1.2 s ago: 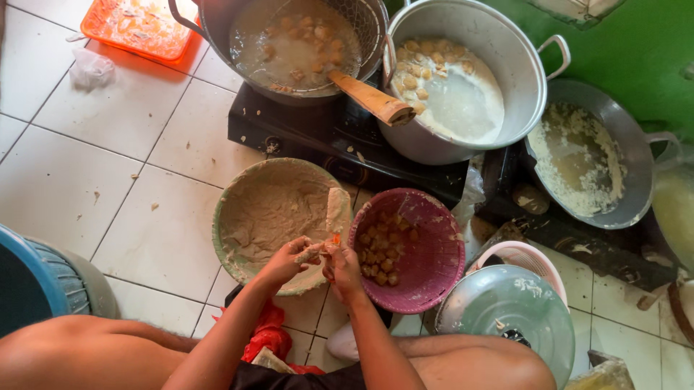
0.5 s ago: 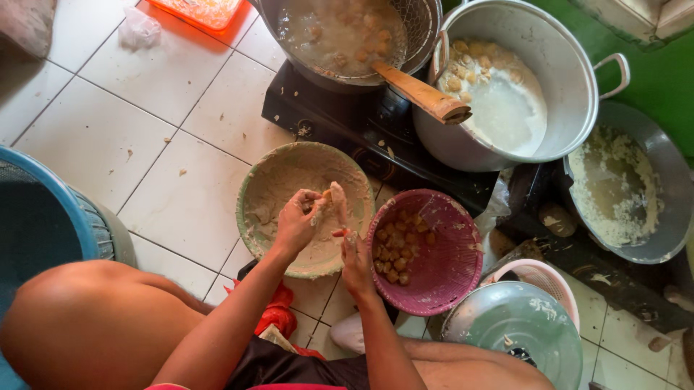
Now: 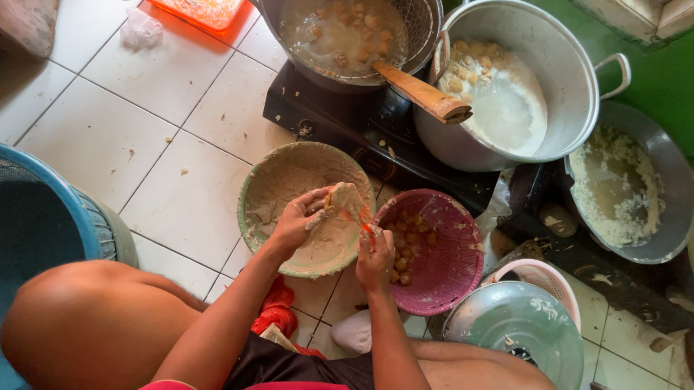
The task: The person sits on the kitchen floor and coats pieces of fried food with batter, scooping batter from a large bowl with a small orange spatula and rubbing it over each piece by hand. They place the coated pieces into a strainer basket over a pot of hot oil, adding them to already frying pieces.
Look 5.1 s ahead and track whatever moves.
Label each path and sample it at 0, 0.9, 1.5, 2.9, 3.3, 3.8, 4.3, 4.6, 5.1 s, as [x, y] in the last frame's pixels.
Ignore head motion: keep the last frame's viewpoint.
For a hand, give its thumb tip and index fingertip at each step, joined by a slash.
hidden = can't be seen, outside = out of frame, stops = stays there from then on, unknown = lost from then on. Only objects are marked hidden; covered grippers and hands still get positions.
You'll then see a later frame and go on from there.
small orange spatula: [357, 216] [314, 259] [331, 269] [331, 269] [331, 269] [331, 269] [308, 257] [287, 230] [269, 224]
golden fried food piece: [330, 198] [384, 38] hidden hidden hidden hidden hidden hidden hidden
golden fried food piece: hidden hidden hidden hidden [388, 219] [334, 234] [240, 256] [245, 249] [241, 250]
left hand: [331, 212]/[334, 190] [356, 80]/[340, 61] [290, 216]/[295, 212] [282, 240]/[294, 238] [327, 229]/[331, 226] [333, 232]/[334, 236] [248, 242]/[238, 245] [250, 243]/[245, 246] [245, 241]/[242, 246]
right hand: [363, 232]/[364, 228] [324, 273]/[331, 262] [398, 265]/[405, 259] [389, 242]/[396, 233] [391, 219]/[394, 210] [344, 236]/[341, 235] [322, 266]/[321, 258] [304, 243]/[304, 241] [280, 246]/[272, 233]

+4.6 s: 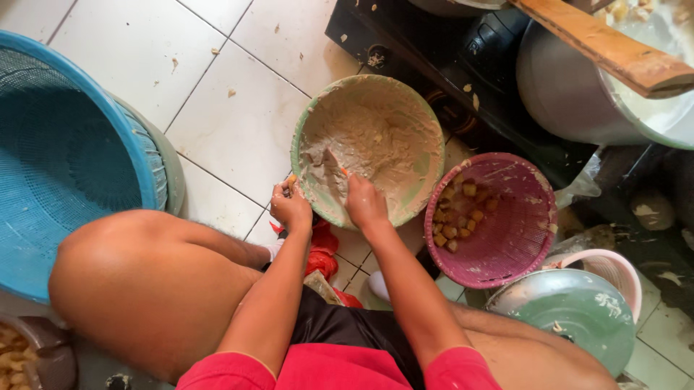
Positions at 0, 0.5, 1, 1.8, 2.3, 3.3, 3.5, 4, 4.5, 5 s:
small orange spatula: [337, 170] [320, 161] [442, 160] [427, 167] [439, 173] [374, 208] [374, 207] [376, 218] stops
golden fried food piece: [290, 182] [285, 182] [394, 185] [402, 146] [389, 136] [453, 4] hidden hidden hidden hidden
left hand: [295, 177]/[290, 179] [290, 173]/[285, 178] [404, 186]/[393, 181] [396, 168]/[403, 128] [399, 155]/[402, 124] [436, 28]/[406, 17] [398, 25]/outside [274, 131]/[279, 142] [285, 146]/[285, 133] [366, 182]/[356, 160]
right hand: [351, 185]/[351, 182] [327, 185]/[320, 169] [410, 184]/[412, 180] [428, 186]/[425, 181] [443, 188]/[443, 183] [370, 220]/[378, 213] [371, 217]/[381, 209] [453, 219]/[459, 214] [443, 197]/[448, 183] [460, 184]/[450, 180]

